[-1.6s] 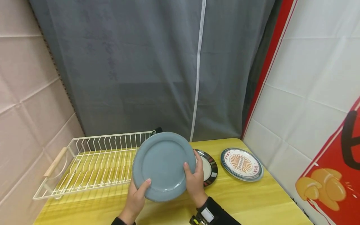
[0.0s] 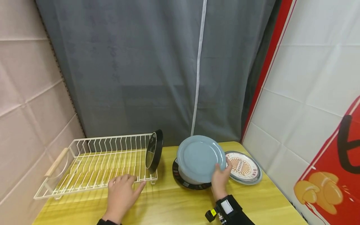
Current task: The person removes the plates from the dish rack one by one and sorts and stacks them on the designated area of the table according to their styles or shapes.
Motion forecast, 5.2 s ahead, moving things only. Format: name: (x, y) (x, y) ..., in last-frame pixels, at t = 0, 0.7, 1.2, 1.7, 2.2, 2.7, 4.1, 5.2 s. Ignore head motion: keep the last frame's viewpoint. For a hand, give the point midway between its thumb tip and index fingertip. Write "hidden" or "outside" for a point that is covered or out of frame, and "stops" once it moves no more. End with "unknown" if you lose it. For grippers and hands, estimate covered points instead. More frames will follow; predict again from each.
blue-gray plate: (201, 159) (196, 169) (195, 169) (195, 170) (193, 169) (196, 170) stops
left hand: (141, 182) (140, 183) (140, 183) (140, 183) (140, 182) (140, 183) (153, 134) (153, 134)
right hand: (225, 162) (219, 167) (218, 168) (216, 168) (209, 164) (172, 171) (156, 184) (156, 186)

